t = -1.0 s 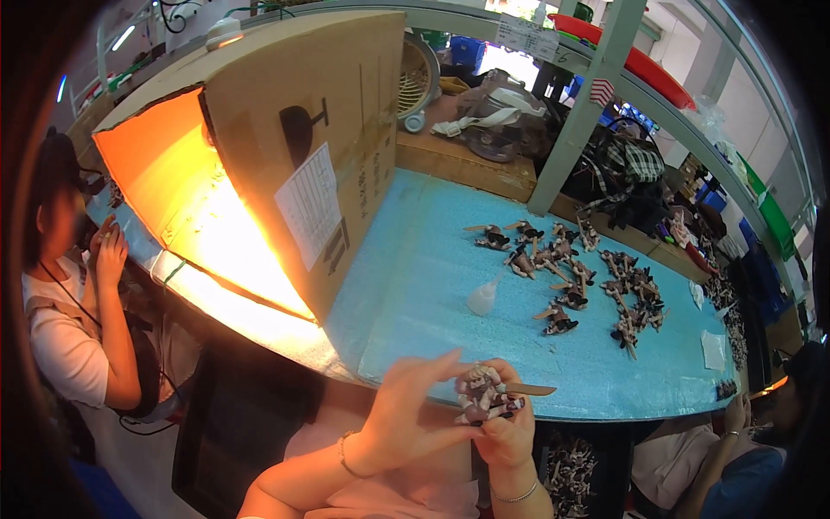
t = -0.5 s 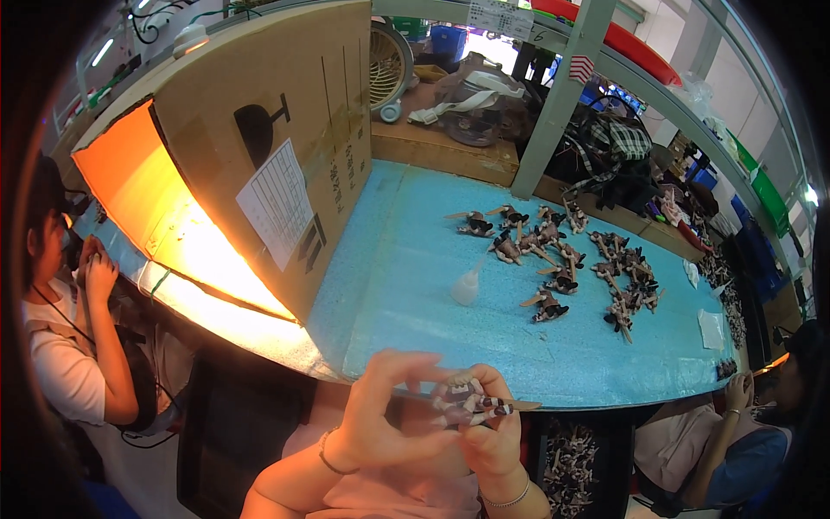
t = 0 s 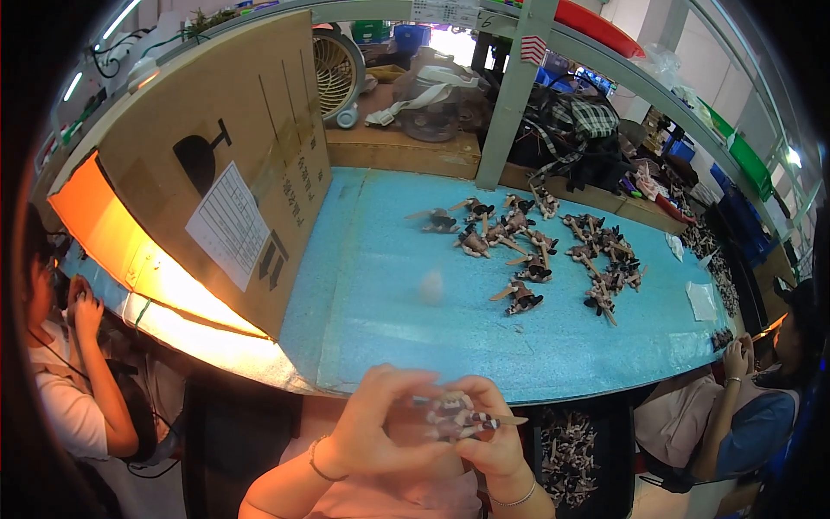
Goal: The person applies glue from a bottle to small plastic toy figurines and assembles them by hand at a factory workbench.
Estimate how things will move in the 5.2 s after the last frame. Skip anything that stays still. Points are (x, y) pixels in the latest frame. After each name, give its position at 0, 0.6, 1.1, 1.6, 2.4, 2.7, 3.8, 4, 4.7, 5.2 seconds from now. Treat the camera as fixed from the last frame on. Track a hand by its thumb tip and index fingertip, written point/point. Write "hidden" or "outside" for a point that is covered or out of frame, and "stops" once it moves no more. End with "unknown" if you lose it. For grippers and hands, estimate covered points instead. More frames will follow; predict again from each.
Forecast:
small plastic figurine with sword: (454, 416) (577, 417) hidden hidden hidden hidden hidden hidden hidden hidden
small plastic figurine with sword: (521, 300) (521, 300) (470, 328) (406, 360) (357, 357) (341, 369) (376, 395) (375, 395) (368, 389) (356, 382)
translucent white glue bottle: (432, 285) (432, 285) (432, 285) (432, 285) (471, 317) (508, 342) (506, 433) (512, 442) (522, 444) (506, 436)
left hand: (440, 445)/(425, 373) (556, 415)/(565, 378) (532, 336)/(528, 323) (403, 376)/(401, 341) (375, 369)/(356, 332) (358, 377)/(335, 348) (383, 390)/(353, 395) (384, 389)/(353, 395) (365, 391)/(340, 385) (370, 398)/(333, 373)
right hand: (451, 447)/(454, 384) (567, 434)/(579, 415) (593, 421)/(599, 412) (468, 323)/(482, 289) (483, 322)/(473, 314) (529, 346)/(513, 330) (497, 481)/(526, 416) (490, 487)/(523, 424) (508, 496)/(535, 427) (494, 485)/(527, 416)

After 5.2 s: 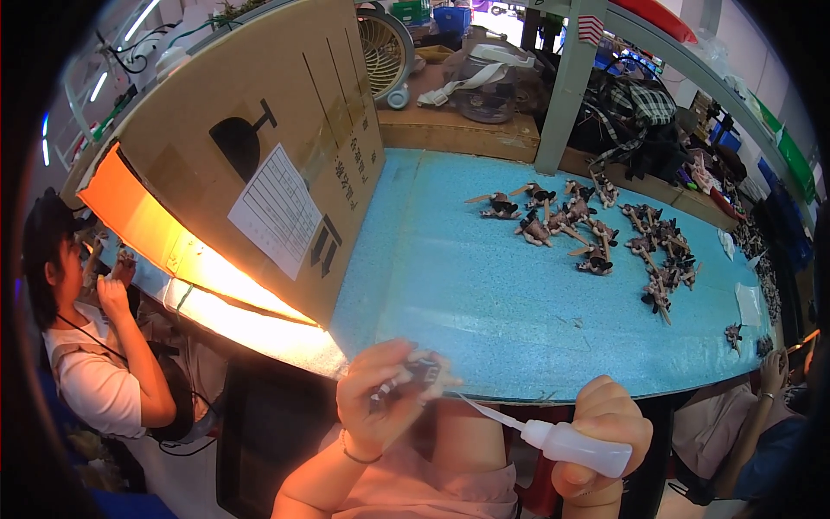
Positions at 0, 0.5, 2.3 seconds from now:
small plastic figurine with sword: (416, 376) (416, 370) (383, 377)
translucent white glue bottle: (577, 446) (578, 438) (555, 345)
left hand: (428, 392)/(392, 367) (432, 391)/(390, 358) (398, 396)/(365, 363)
right hand: (553, 494)/(592, 422) (548, 496)/(583, 422) (551, 345)/(576, 329)

